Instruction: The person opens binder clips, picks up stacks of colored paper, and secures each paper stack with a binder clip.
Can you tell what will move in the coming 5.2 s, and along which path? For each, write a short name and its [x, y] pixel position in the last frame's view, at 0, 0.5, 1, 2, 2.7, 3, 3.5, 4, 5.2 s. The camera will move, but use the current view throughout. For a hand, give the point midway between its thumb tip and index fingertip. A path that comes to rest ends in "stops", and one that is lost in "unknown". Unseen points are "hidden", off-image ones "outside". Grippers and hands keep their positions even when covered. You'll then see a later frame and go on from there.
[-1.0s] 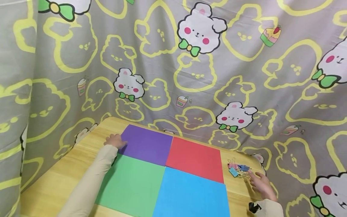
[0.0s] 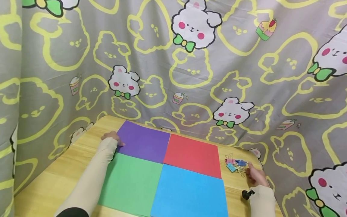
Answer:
purple paper stack: [143, 142] [143, 142] [142, 141] [143, 141] [142, 137] [140, 135] [144, 135] [151, 135] [158, 136]
yellow binder clip: [240, 169] [240, 169] [240, 169] [239, 169] [244, 171] [245, 173] [249, 177] stops
left hand: [119, 143] [117, 143] [118, 138] [118, 137] [117, 132] [114, 132] [117, 134] [124, 137] [131, 136]
right hand: [248, 168] [246, 166] [245, 165] [244, 173] [252, 171] [255, 174] [258, 177] stops

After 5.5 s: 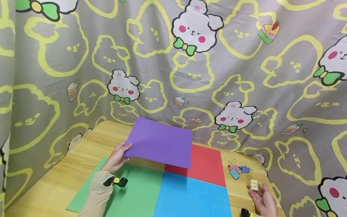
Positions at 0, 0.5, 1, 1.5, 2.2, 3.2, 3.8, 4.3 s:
purple paper stack: [160, 142] [161, 143] [163, 144] [164, 145] [167, 146] [170, 148] [173, 151] [175, 150]
yellow binder clip: [254, 185] [253, 182] [247, 175] [236, 166] [218, 159] [209, 155] [207, 155] [205, 154]
left hand: [132, 143] [134, 143] [135, 143] [135, 143] [138, 144] [142, 145] [146, 146] [148, 146]
right hand: [262, 184] [261, 180] [256, 173] [243, 165] [224, 156] [216, 152] [212, 153] [210, 152]

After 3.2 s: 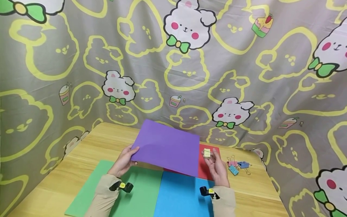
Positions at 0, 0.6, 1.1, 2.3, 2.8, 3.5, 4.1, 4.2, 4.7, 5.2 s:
right hand: [214, 150] [210, 150] [208, 150] stops

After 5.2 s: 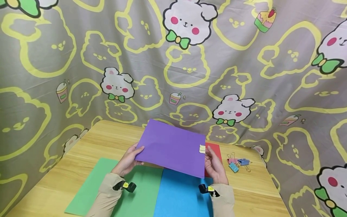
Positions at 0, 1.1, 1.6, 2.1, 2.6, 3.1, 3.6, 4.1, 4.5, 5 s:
purple paper stack: [172, 148] [172, 148] [172, 147] [172, 148] [172, 148] [172, 149] [169, 149] [153, 142] [142, 144] [138, 146]
yellow binder clip: [202, 149] [202, 150] [202, 149] [202, 149] [202, 149] [202, 149] [198, 148] [182, 140] [170, 143] [164, 144]
left hand: [144, 145] [144, 145] [144, 145] [144, 144] [144, 144] [144, 146] [140, 145] [124, 140] [115, 141] [113, 141]
right hand: [207, 149] [206, 149] [207, 149] [207, 148] [203, 148] [201, 150] [198, 148] [183, 139] [169, 142] [165, 144]

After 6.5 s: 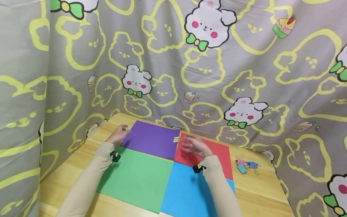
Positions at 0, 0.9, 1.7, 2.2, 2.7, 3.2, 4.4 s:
left hand: [128, 129] [114, 159] [113, 163] [113, 162] [110, 161] [110, 160] unknown
right hand: [187, 138] [248, 157] [247, 166] [248, 168] [252, 169] [254, 170] [256, 171]

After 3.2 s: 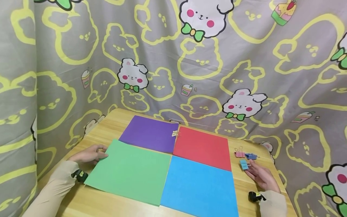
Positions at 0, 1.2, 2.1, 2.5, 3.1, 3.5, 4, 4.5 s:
green paper stack: [132, 171] hidden [159, 145] [164, 142] [172, 141] [173, 142] stops
light blue binder clip: [244, 165] [246, 163] [251, 158] [241, 150] [234, 144] [228, 144] [222, 144] [215, 144]
right hand: [252, 162] [254, 164] [257, 163] [247, 154] [241, 148] [235, 147] [229, 146] [222, 145]

